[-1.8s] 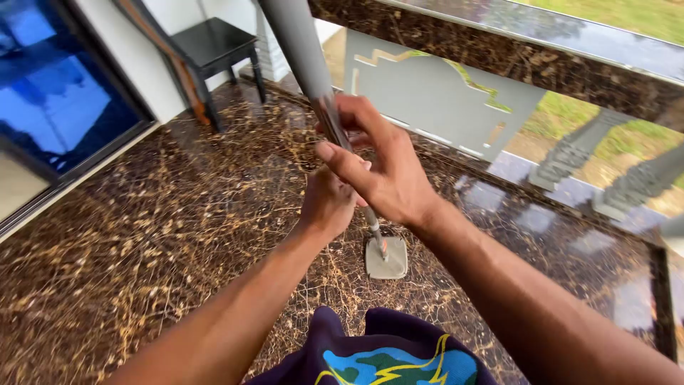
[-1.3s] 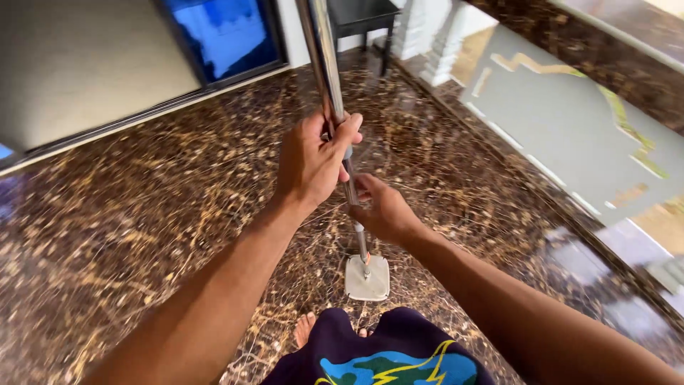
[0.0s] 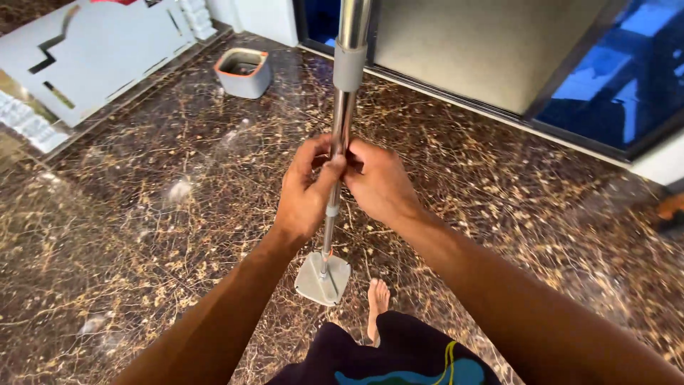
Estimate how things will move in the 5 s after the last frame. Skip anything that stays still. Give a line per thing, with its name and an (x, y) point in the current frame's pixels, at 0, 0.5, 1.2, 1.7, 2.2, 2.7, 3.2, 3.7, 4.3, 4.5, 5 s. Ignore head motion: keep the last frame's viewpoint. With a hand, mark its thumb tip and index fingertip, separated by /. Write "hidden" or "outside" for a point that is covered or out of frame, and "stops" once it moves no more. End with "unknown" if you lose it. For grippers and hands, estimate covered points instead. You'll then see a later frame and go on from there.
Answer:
spin mop with steel handle and gray square head: (337, 171) (239, 146) (212, 81) (224, 79) (162, 66) (142, 50) (117, 69) (32, 159) outside outside outside
left hand: (338, 161)/(339, 143) (257, 156)/(258, 156) (221, 58)/(220, 76) (227, 56)/(226, 66) (156, 34)/(164, 50) (129, 4)/(138, 25) (98, 23)/(108, 39) (46, 148)/(64, 170) outside outside outside
right hand: (340, 165)/(335, 151) (215, 110)/(222, 104) (236, 107)/(238, 72) (235, 115)/(241, 120) (207, 141)/(206, 130) (189, 130)/(200, 121) (177, 136)/(192, 133) outside outside outside outside

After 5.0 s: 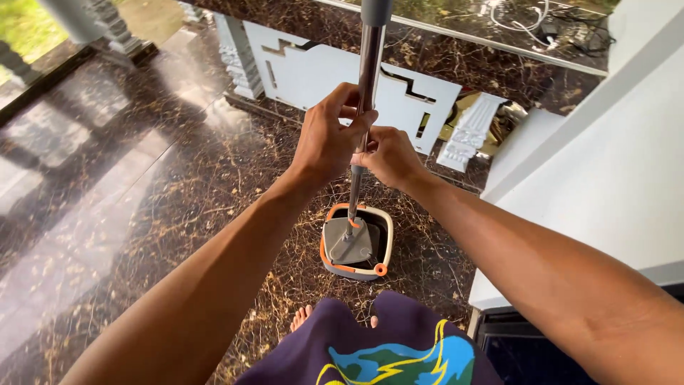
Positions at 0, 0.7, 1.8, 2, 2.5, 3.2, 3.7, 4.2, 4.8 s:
spin mop with steel handle and gray square head: (361, 139) (374, 142) (370, 147) (363, 140) (362, 139) (362, 141) (378, 158) (370, 151) (361, 164)
left hand: (374, 113)/(367, 102) (388, 119)/(377, 107) (378, 124)/(372, 114) (375, 133)/(368, 124) (369, 128)/(367, 117) (376, 57)/(364, 57) (396, 16)/(384, 20) (382, 130)/(374, 119) (375, 179)/(365, 167)
right hand: (354, 161)/(360, 155) (363, 165)/(371, 159) (361, 175)/(365, 168) (357, 176)/(365, 173) (354, 173)/(363, 168) (349, 104)/(342, 83) (378, 50)/(366, 47) (365, 146)/(363, 142) (356, 192)/(347, 175)

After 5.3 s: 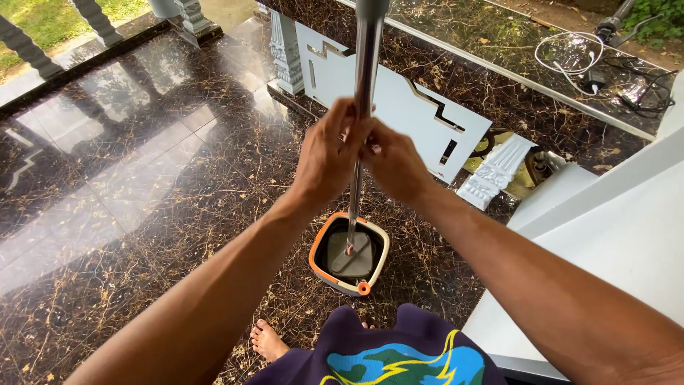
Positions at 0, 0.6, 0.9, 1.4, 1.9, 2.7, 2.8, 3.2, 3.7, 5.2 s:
spin mop with steel handle and gray square head: (359, 144) (363, 146) (355, 150) (341, 154) (341, 154) (348, 150) (351, 151) (360, 160) (361, 170) (372, 161)
left hand: (365, 116)/(365, 111) (381, 65)/(373, 66) (370, 91)/(364, 88) (351, 163)/(348, 155) (350, 166)/(348, 158) (365, 68)/(362, 70) (372, 60)/(366, 56) (374, 105)/(372, 99) (373, 184)/(371, 170) (393, 117)/(388, 110)
right hand: (358, 146)/(352, 144) (359, 102)/(352, 80) (355, 119)/(349, 97) (344, 176)/(339, 170) (343, 178)/(338, 170) (349, 103)/(340, 94) (354, 99)/(344, 87) (360, 129)/(353, 120) (356, 194)/(351, 183) (375, 137)/(374, 129)

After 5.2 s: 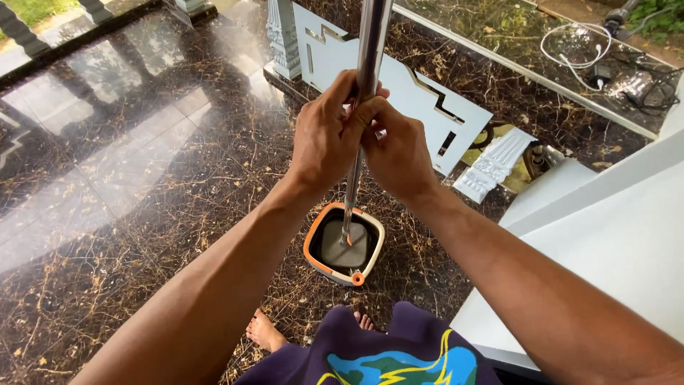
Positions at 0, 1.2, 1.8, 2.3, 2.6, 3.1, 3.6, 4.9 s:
spin mop with steel handle and gray square head: (358, 144) (346, 150) (335, 154) (337, 154) (341, 156) (346, 157) (319, 140) (318, 155)
left hand: (379, 98)/(375, 91) (353, 172)/(353, 156) (352, 104)/(346, 93) (349, 149)/(344, 139) (351, 168)/(348, 157) (330, 192)/(325, 162) (339, 186)/(329, 177) (339, 160)/(336, 166)
right hand: (362, 119)/(361, 112) (347, 180)/(344, 184) (338, 130)/(335, 122) (335, 162)/(334, 160) (337, 179)/(333, 170) (336, 174)/(338, 171) (285, 42)/(290, 43) (327, 185)/(326, 182)

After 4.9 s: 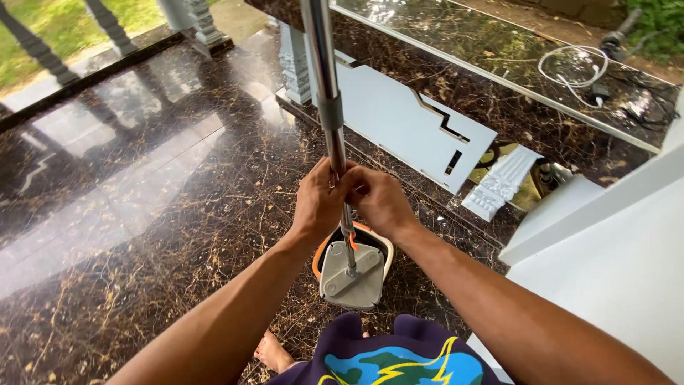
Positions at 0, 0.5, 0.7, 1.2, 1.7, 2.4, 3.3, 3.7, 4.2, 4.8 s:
spin mop with steel handle and gray square head: (338, 166) (318, 157) (318, 160) (323, 164) (294, 202) (158, 329) outside outside outside hidden
left hand: (357, 170)/(354, 176) (335, 127)/(326, 149) (331, 123)/(328, 145) (331, 106)/(327, 135) (288, 153)/(300, 190) (167, 304)/(188, 315) outside unknown
right hand: (345, 195)/(344, 191) (347, 230)/(351, 218) (362, 208)/(358, 202) (326, 216)/(346, 196) (323, 261)/(324, 260) (134, 320)/(111, 279) outside outside unknown

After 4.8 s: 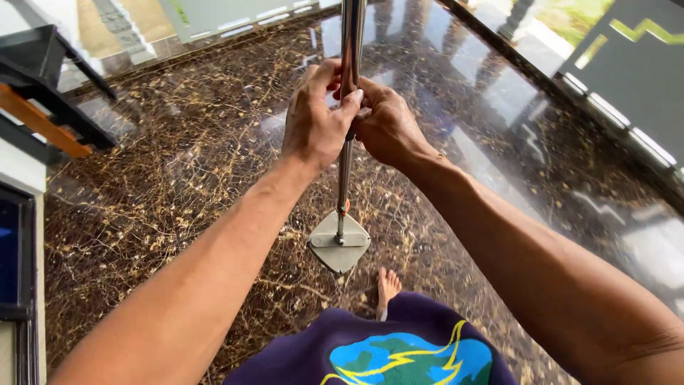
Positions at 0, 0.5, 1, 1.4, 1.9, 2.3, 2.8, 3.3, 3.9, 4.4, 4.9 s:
spin mop with steel handle and gray square head: (347, 144) (316, 97) (311, 8) outside outside outside outside outside outside outside outside
left hand: (358, 93)/(353, 84) (321, 62)/(314, 60) (317, 9)/(308, 9) outside outside outside outside outside outside outside outside
right hand: (345, 115)/(337, 87) (318, 3)/(316, 2) outside outside outside (333, 9)/(338, 5) (359, 25)/(362, 26) (369, 23)/(371, 17) (360, 3)/outside (359, 2)/outside outside

